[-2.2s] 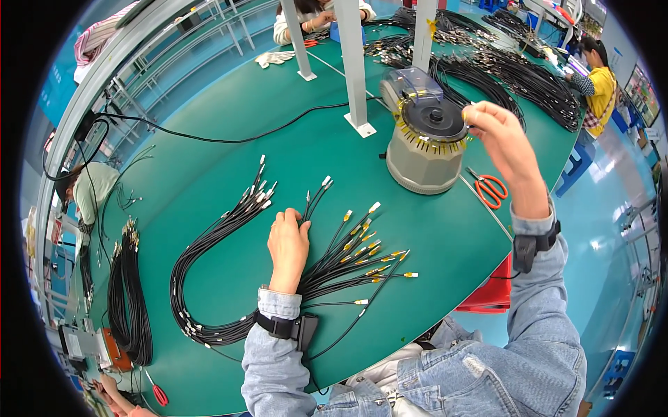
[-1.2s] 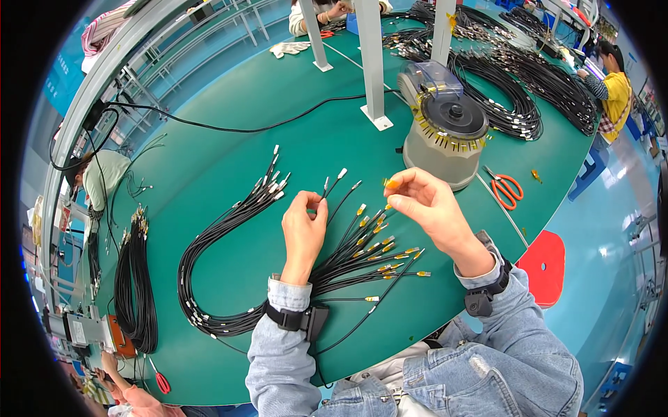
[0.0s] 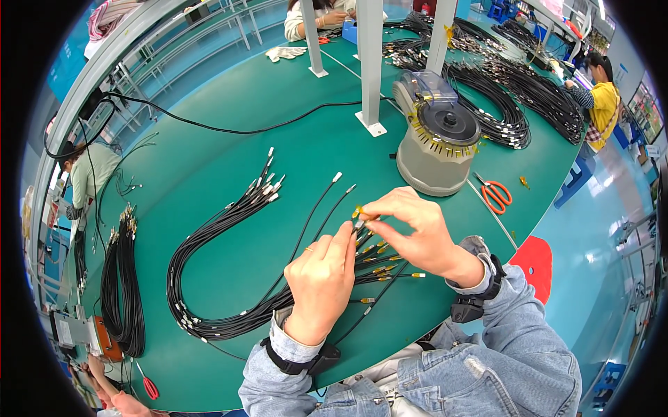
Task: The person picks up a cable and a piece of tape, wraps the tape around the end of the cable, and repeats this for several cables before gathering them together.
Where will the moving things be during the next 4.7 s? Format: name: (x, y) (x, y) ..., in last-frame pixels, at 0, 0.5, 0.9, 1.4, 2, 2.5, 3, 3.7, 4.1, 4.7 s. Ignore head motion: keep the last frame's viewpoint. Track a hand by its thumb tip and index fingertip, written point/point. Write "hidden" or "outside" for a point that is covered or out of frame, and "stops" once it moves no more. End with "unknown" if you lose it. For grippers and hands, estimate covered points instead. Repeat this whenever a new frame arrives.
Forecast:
black cable with metal plug: (354, 231) (343, 247) (345, 228) (347, 226) (350, 234) stops
piece of yellow tape: (359, 211) (375, 192) (388, 177) (380, 205) (362, 227) (358, 226) stops
left hand: (350, 239)/(347, 227) (352, 240)/(348, 239) (348, 232)/(349, 230) (347, 228)/(355, 225) (353, 234)/(350, 227) (354, 236)/(351, 228) (355, 235)/(353, 227) (347, 226)/(355, 236) stops
right hand: (372, 224)/(370, 211) (373, 242)/(358, 228) (388, 210)/(385, 183) (384, 224)/(377, 205) (367, 239)/(366, 232) (363, 234)/(363, 231) (362, 233)/(362, 230) (361, 236)/(360, 234) stops

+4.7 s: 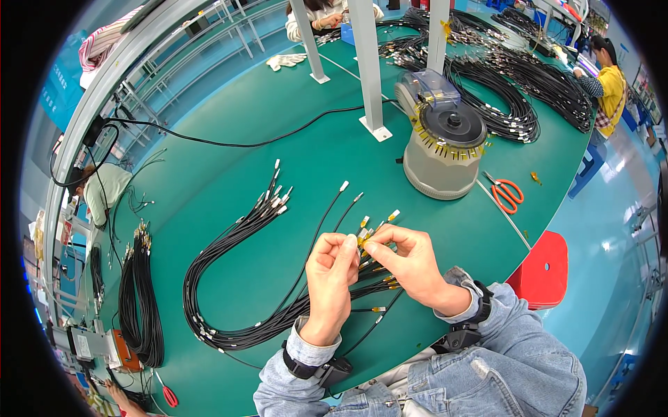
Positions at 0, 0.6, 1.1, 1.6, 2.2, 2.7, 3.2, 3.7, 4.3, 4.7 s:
black cable with metal plug: (356, 249) (359, 247) (358, 248) (356, 245) (358, 248) (358, 247) (361, 249) (360, 250) (366, 248) (372, 239)
left hand: (348, 238)/(352, 246) (359, 242)/(359, 237) (358, 247)/(356, 243) (355, 244)/(356, 244) (361, 246)/(359, 246) (359, 248)/(362, 250) (357, 247)/(367, 252) (357, 245)/(369, 254) (365, 249)/(375, 256) (373, 249)/(374, 243)
right hand: (370, 247)/(367, 249) (372, 242)/(362, 243) (370, 243)/(363, 248) (369, 242)/(364, 246) (372, 243)/(369, 246) (373, 241)/(369, 245) (373, 243)/(369, 245) (371, 240)/(365, 239) (373, 242)/(365, 238) (490, 142)/(483, 141)

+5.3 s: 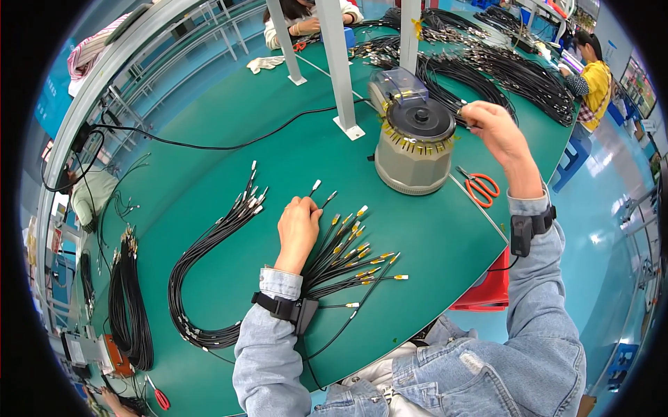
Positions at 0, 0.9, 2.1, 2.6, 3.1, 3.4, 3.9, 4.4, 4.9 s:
black cable with metal plug: (318, 210) (329, 236) (339, 237) (339, 237) (339, 238) (334, 238) stops
piece of yellow tape: (459, 114) (338, 228) (345, 230) (343, 229) (345, 231) (340, 230) stops
left hand: (316, 212)/(310, 208) (331, 234)/(339, 232) (342, 238)/(345, 226) unknown
right hand: (465, 110)/(464, 117) (345, 234)/(350, 234) (348, 235)/(354, 234) (349, 234)/(354, 234) (350, 232)/(356, 234) (349, 235)/(351, 232) (349, 234)/(350, 233) (349, 223)/(345, 222) (346, 236)/(348, 237)

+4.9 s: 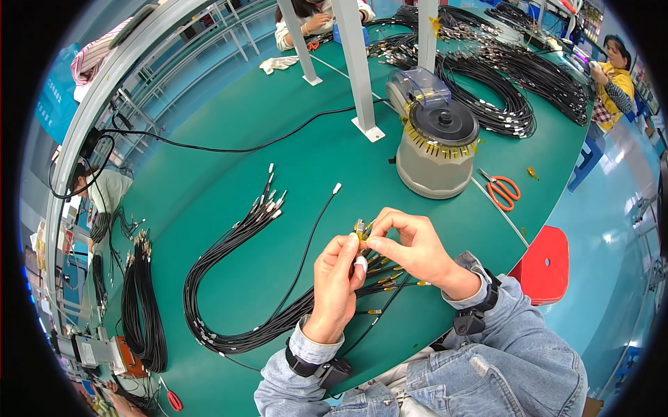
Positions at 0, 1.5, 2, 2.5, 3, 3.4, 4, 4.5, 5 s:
black cable with metal plug: (357, 245) (360, 246) (360, 247) (362, 248) (361, 249) (369, 257) (387, 253) (395, 253) (395, 253)
black cable with metal plug: (315, 225) (315, 225) (315, 225) (315, 225) (315, 225) (315, 225) (315, 225) (331, 207) (342, 201)
piece of yellow tape: (361, 238) (364, 237) (364, 237) (366, 238) (363, 241) (372, 248) (399, 241) (407, 245) (407, 245)
piece of yellow tape: hidden hidden hidden hidden hidden hidden hidden (474, 140) (436, 179)
left hand: (350, 238)/(363, 246) (357, 245)/(369, 252) (354, 245)/(369, 252) (352, 243)/(370, 255) (350, 241)/(367, 261) (358, 246)/(373, 270) (384, 253)/(380, 240) (326, 211)/(319, 208) (342, 206)/(346, 205)
right hand: (372, 243)/(374, 244) (374, 240)/(373, 243) (373, 241)/(372, 247) (372, 240)/(371, 247) (371, 239)/(364, 236) (375, 247)/(372, 249) (477, 155)/(466, 156) (478, 137)/(474, 142) (442, 181)/(441, 184)

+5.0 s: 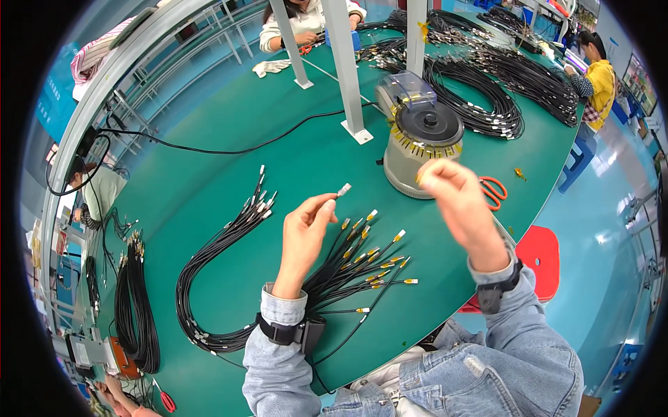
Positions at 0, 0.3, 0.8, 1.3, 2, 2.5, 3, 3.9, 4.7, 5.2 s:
black cable with metal plug: (329, 200) (346, 220) (350, 236) (352, 237) (349, 237) (346, 237) (348, 238) stops
piece of yellow tape: (420, 177) (362, 227) (357, 231) stops
left hand: (330, 206)/(334, 204) (348, 221)/(354, 214) (349, 234)/(357, 224) (351, 237)/(358, 227) (345, 232)/(353, 239) (340, 233)/(351, 245) (341, 232)/(351, 244) (348, 237)/(356, 243) (349, 241)/(361, 247) (341, 236)/(360, 248)
right hand: (426, 180)/(425, 182) (369, 233)/(373, 232) (362, 237)/(367, 240) (363, 236)/(367, 237) (363, 237)/(364, 237) (365, 231)/(358, 230) (369, 230)/(363, 232) unknown

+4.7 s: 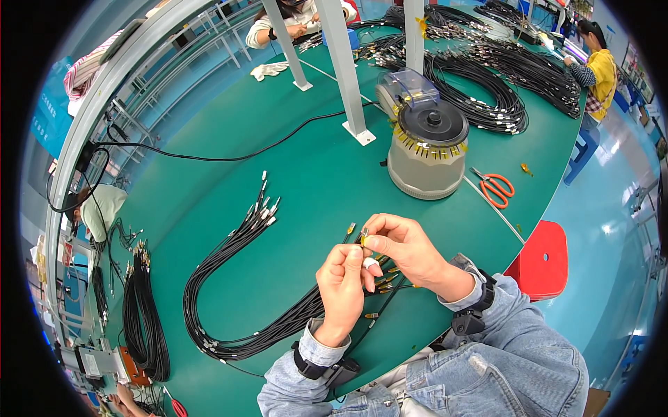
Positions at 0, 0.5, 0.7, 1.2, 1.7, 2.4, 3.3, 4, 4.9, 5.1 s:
bundle of black cables: (199, 338) (199, 338) (199, 338) (199, 338) (199, 338) (197, 340) (159, 332) (211, 343) (209, 273) (210, 288)
left hand: (355, 248)/(367, 253) (346, 243)/(366, 254) (353, 245)/(371, 257) (363, 276)/(352, 253) (321, 348)/(301, 314) (290, 330)/(289, 309) (245, 266)/(239, 249) (337, 414)/(339, 392) (233, 227)/(225, 212) (245, 243)/(241, 226)
right hand: (368, 240)/(365, 243) (368, 232)/(362, 239) (368, 236)/(362, 243) (403, 195)/(389, 202) (356, 238)/(354, 235) (251, 240)/(236, 226) (238, 281)/(220, 272) (353, 309)/(339, 301) (353, 338)/(330, 321) (353, 337)/(332, 320)

